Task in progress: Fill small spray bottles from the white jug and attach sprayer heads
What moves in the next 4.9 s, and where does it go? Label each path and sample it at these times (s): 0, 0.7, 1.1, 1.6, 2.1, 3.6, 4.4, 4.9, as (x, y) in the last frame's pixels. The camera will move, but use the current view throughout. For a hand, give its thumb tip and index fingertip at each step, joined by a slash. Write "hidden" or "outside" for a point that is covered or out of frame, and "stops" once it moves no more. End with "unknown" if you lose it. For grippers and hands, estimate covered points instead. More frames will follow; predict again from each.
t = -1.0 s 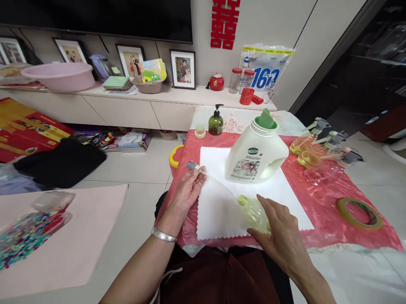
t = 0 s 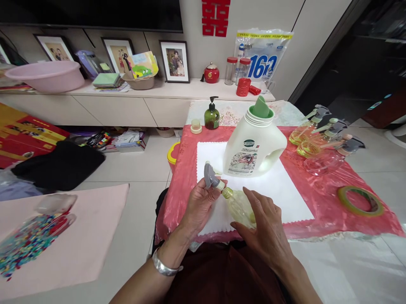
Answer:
pale yellow clear spray bottle: (241, 209) (240, 210) (239, 210) (242, 211) (241, 211) (234, 216) (231, 223) (232, 226)
grey sprayer head with pale green trigger: (211, 177) (215, 179) (216, 179) (218, 180) (219, 182) (223, 179) stops
left hand: (223, 188)/(219, 178) (230, 193)/(224, 183) (231, 193)/(223, 184) (232, 195)/(226, 184) (233, 197)/(229, 187) (232, 196)/(226, 187) (234, 195)/(229, 188) (232, 198)/(224, 195)
right hand: (237, 218)/(243, 189) (237, 222)/(243, 192) (237, 222)/(243, 192) (237, 221)/(246, 192) (236, 220)/(245, 192) (228, 227)/(237, 195) (231, 230)/(229, 197) (235, 233)/(228, 199)

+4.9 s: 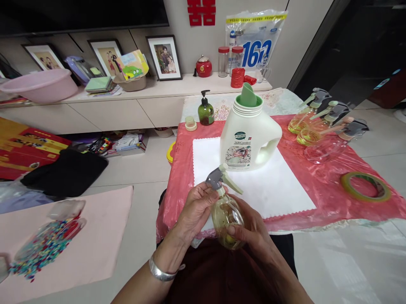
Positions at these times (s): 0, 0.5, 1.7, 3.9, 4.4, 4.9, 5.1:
pale yellow clear spray bottle: (228, 222) (226, 221) (228, 226) hidden (234, 108) (221, 107) (221, 108)
grey sprayer head with pale green trigger: (216, 177) (215, 177) (220, 180) hidden (240, 90) (225, 92) (225, 93)
left hand: (224, 194)/(217, 192) (226, 191)/(221, 183) (225, 198)/(220, 191) (199, 156)/(201, 148) (197, 158)/(201, 150) stops

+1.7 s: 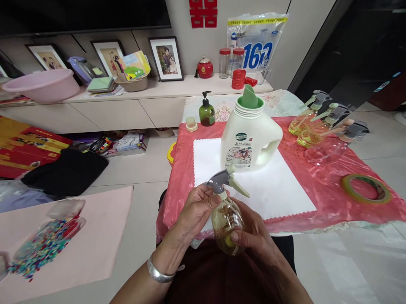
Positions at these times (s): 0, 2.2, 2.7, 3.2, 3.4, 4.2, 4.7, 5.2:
pale yellow clear spray bottle: (228, 226) hidden (237, 112) (223, 112) (223, 112) (226, 110) stops
grey sprayer head with pale green trigger: (221, 180) hidden (241, 90) (226, 93) (226, 94) (229, 92) stops
pink clear spray bottle: (325, 150) (325, 150) (325, 150) (325, 150) (325, 150) (325, 150) (325, 150) (321, 160)
grey sprayer head with pink trigger: (356, 130) (356, 130) (356, 130) (356, 130) (356, 130) (356, 130) (347, 135) (367, 139)
left hand: (226, 199)/(221, 191) (200, 156)/(202, 148) (198, 159)/(202, 150) (198, 159)/(202, 150) (197, 159)/(202, 150) (199, 156)/(200, 149) (199, 155)/(199, 150) (200, 156)/(198, 153)

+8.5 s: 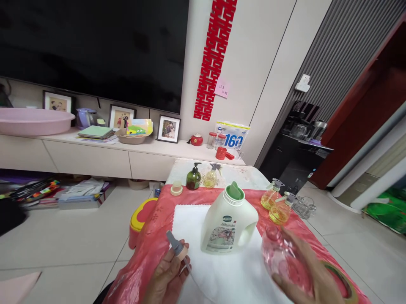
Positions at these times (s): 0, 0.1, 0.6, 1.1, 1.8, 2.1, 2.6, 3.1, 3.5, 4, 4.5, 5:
pink clear spray bottle: hidden (287, 243) (268, 197) (261, 191) (261, 189) (260, 188) (260, 186) (260, 184) (260, 181) (260, 177) (261, 172) (262, 173)
grey sprayer head with pink trigger: (176, 245) (176, 247) (174, 256) stops
left hand: (181, 256)/(179, 243) (182, 260)/(182, 246) (181, 264)/(182, 253) (181, 265)/(184, 252) stops

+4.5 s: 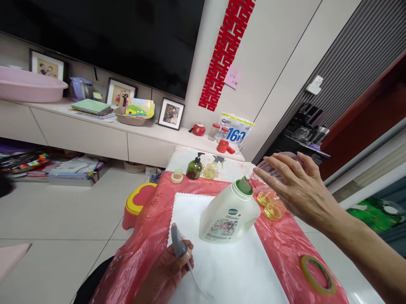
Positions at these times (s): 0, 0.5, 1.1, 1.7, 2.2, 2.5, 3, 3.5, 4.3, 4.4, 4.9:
pink clear spray bottle: (275, 171) (276, 171) (278, 246) (241, 289) (236, 289) (228, 294) (224, 302) outside outside outside outside
grey sprayer head with pink trigger: (178, 241) (178, 242) (173, 231) (170, 232) (169, 234) (190, 249) (199, 255) (205, 254) (206, 257) (206, 257) (210, 257)
left hand: (184, 257)/(185, 239) (184, 255)/(185, 239) (182, 237)/(178, 231) (178, 239)/(176, 231) (179, 242)/(176, 233) (203, 266)/(197, 249) (211, 280)/(206, 258) (212, 277)/(212, 259) (214, 278)/(217, 264) (213, 276)/(217, 264) (214, 278)/(220, 268)
right hand: (276, 181)/(256, 171) (277, 182)/(257, 173) (273, 252)/(273, 220) (245, 300)/(238, 264) (236, 302)/(233, 265) outside/(227, 265) outside/(228, 270) outside/(225, 272) outside/(216, 284) outside/(215, 286) outside/(214, 299)

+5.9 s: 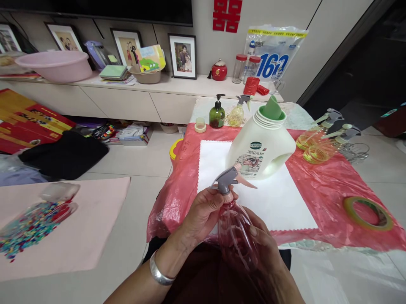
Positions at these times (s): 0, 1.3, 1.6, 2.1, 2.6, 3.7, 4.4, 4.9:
pink clear spray bottle: (238, 236) (236, 236) (234, 237) (234, 237) (227, 211) (222, 206) (224, 208) (218, 203)
grey sprayer head with pink trigger: (227, 179) (220, 184) (216, 184) (216, 183) (216, 178) (230, 182) (238, 185) (232, 186)
left hand: (228, 196)/(230, 194) (231, 194)/(231, 190) (230, 195)/(230, 191) (230, 194)/(232, 186) (227, 190)/(230, 184) (222, 187)/(228, 186) (226, 200)/(229, 185) (232, 201)/(228, 181)
right hand: (248, 227)/(231, 206) (245, 225)/(231, 206) (243, 225)/(229, 208) (246, 224)/(230, 208) (231, 221)/(230, 184) (226, 196)/(222, 176) (226, 198)/(229, 186) (223, 195)/(226, 185)

